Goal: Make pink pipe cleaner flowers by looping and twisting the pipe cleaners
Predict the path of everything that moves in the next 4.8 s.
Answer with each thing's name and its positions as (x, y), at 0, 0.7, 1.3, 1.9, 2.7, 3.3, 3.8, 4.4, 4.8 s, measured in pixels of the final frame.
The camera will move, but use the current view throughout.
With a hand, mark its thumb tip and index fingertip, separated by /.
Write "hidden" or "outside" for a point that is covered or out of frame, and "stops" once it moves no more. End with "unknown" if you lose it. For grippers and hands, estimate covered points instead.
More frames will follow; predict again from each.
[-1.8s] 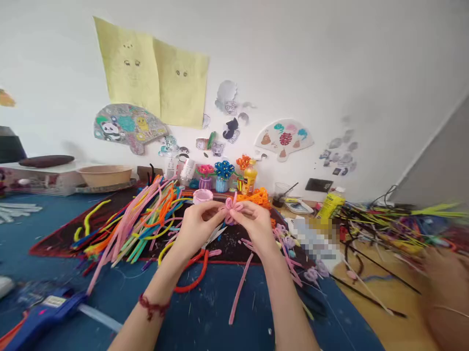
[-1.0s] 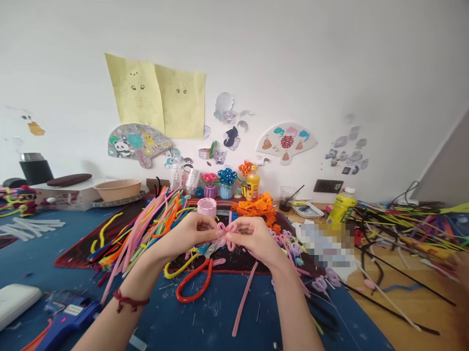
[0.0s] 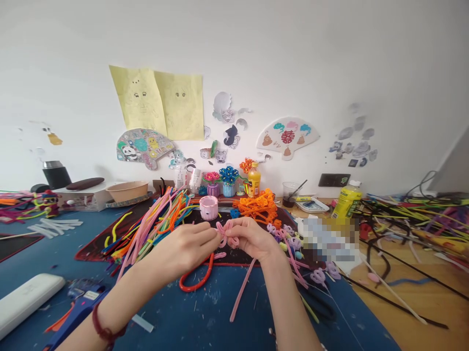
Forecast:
pink pipe cleaner flower: (226, 235) (221, 218) (218, 220) (216, 224) (219, 242) (214, 223) (218, 225) (222, 209) (222, 212)
left hand: (219, 244)/(221, 246) (218, 222)/(218, 229) (221, 225)/(217, 229) (219, 227)/(216, 228) (208, 268)/(212, 265) (216, 224)/(214, 229) (209, 228)/(212, 230) (220, 208)/(219, 214) (220, 212)/(220, 215)
right hand: (223, 235)/(226, 236) (221, 220)/(227, 221) (217, 220)/(221, 221) (214, 224)/(217, 226) (216, 240)/(224, 246) (215, 224)/(219, 225) (215, 223)/(220, 228) (223, 213)/(223, 209) (222, 211)/(221, 215)

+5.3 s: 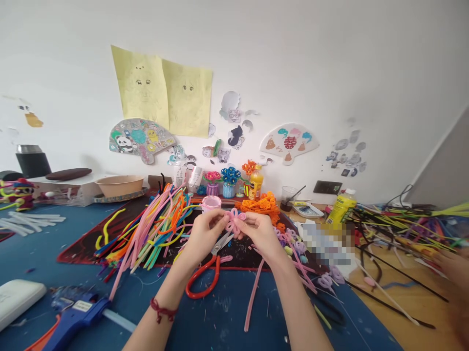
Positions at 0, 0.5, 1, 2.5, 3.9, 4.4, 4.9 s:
pink pipe cleaner flower: (234, 220) (234, 211) (232, 213) (228, 215) (232, 214) (235, 217) (234, 224)
left hand: (234, 217)/(233, 223) (231, 213)/(230, 218) (230, 221)/(229, 227) (226, 219)/(230, 222) (229, 223)/(231, 222) (224, 226)/(228, 234) (228, 224)/(230, 238)
right hand: (236, 217)/(235, 227) (235, 216)/(232, 220) (230, 220)/(232, 229) (231, 222)/(224, 224) (231, 217)/(227, 221) (229, 221)/(230, 228) (232, 231)/(233, 238)

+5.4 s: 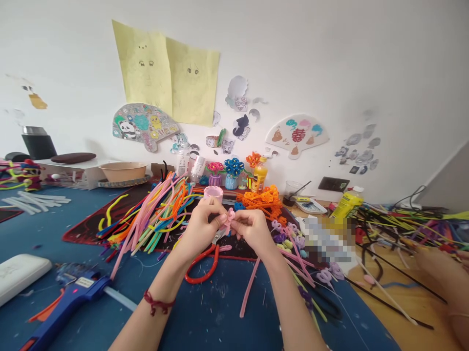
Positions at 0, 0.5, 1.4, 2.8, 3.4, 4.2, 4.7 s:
pink pipe cleaner flower: (229, 218) (233, 208) (227, 215) (230, 208) (226, 214) (227, 216) (228, 210)
left hand: (228, 214)/(228, 227) (232, 210)/(229, 215) (229, 213)/(228, 222) (231, 214)/(230, 219) (227, 205)/(224, 223) (231, 210)/(225, 222) (232, 208)/(229, 214)
right hand: (228, 223)/(228, 228) (232, 210)/(231, 219) (227, 217)/(228, 227) (229, 211)/(232, 223) (228, 213)/(229, 226) (229, 216)/(231, 226) (232, 215)/(234, 224)

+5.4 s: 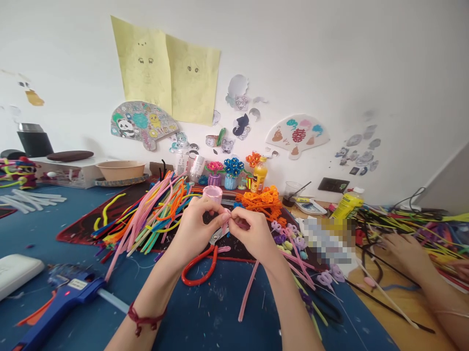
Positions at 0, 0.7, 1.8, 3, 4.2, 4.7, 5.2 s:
pink pipe cleaner flower: (226, 216) (226, 216) (229, 208) (225, 211) (226, 212) (222, 213) (229, 206)
right hand: (227, 220)/(231, 230) (228, 217)/(231, 229) (232, 209)/(231, 220) (230, 214)/(230, 222) (227, 219)/(226, 227) (228, 219)/(225, 226) (232, 208)/(230, 217)

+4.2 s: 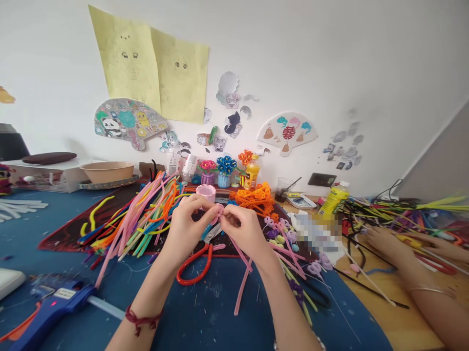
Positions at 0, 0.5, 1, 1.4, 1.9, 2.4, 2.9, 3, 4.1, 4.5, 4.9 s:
pink pipe cleaner flower: (219, 212) (215, 212) (222, 205) (226, 206) (222, 209) (222, 212) (220, 212) (219, 213) (221, 213) (223, 222) (223, 224)
left hand: (220, 207)/(218, 216) (215, 207)/(213, 218) (223, 215)/(218, 212) (222, 216)/(223, 214) (221, 214)/(219, 218) (225, 211)/(223, 218) (226, 213)/(222, 220) (227, 213)/(222, 221) (222, 210)/(220, 218) (227, 218)/(226, 219) (226, 219)/(226, 221)
right hand: (220, 218)/(219, 226) (221, 218)/(218, 225) (225, 207)/(223, 216) (228, 209)/(229, 222) (224, 215)/(230, 225) (225, 215)/(232, 226) (223, 215)/(231, 226) (223, 215)/(231, 228) (225, 218)/(233, 230) stops

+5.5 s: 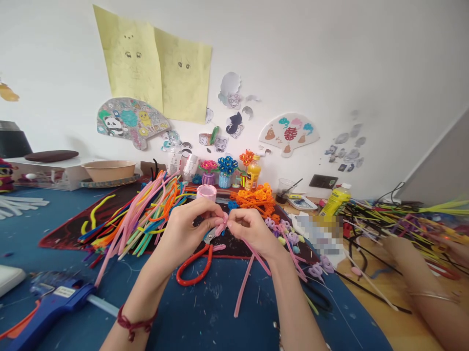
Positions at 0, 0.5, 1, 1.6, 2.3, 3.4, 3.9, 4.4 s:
pink pipe cleaner flower: (222, 223) (227, 206) (226, 208) (222, 214) (226, 219) (234, 206) (235, 217) (234, 210)
left hand: (224, 217)/(223, 221) (226, 215)/(225, 215) (228, 216)/(222, 217) (218, 212)/(220, 220) (228, 217)/(225, 226) (206, 197)/(205, 215) (204, 203)/(196, 229) (230, 219)/(231, 215)
right hand: (224, 224)/(234, 234) (229, 210)/(234, 225) (228, 211)/(234, 225) (224, 217)/(231, 228) (229, 219)/(238, 228) (234, 209)/(241, 220) (234, 220)/(230, 229) (232, 212)/(229, 219)

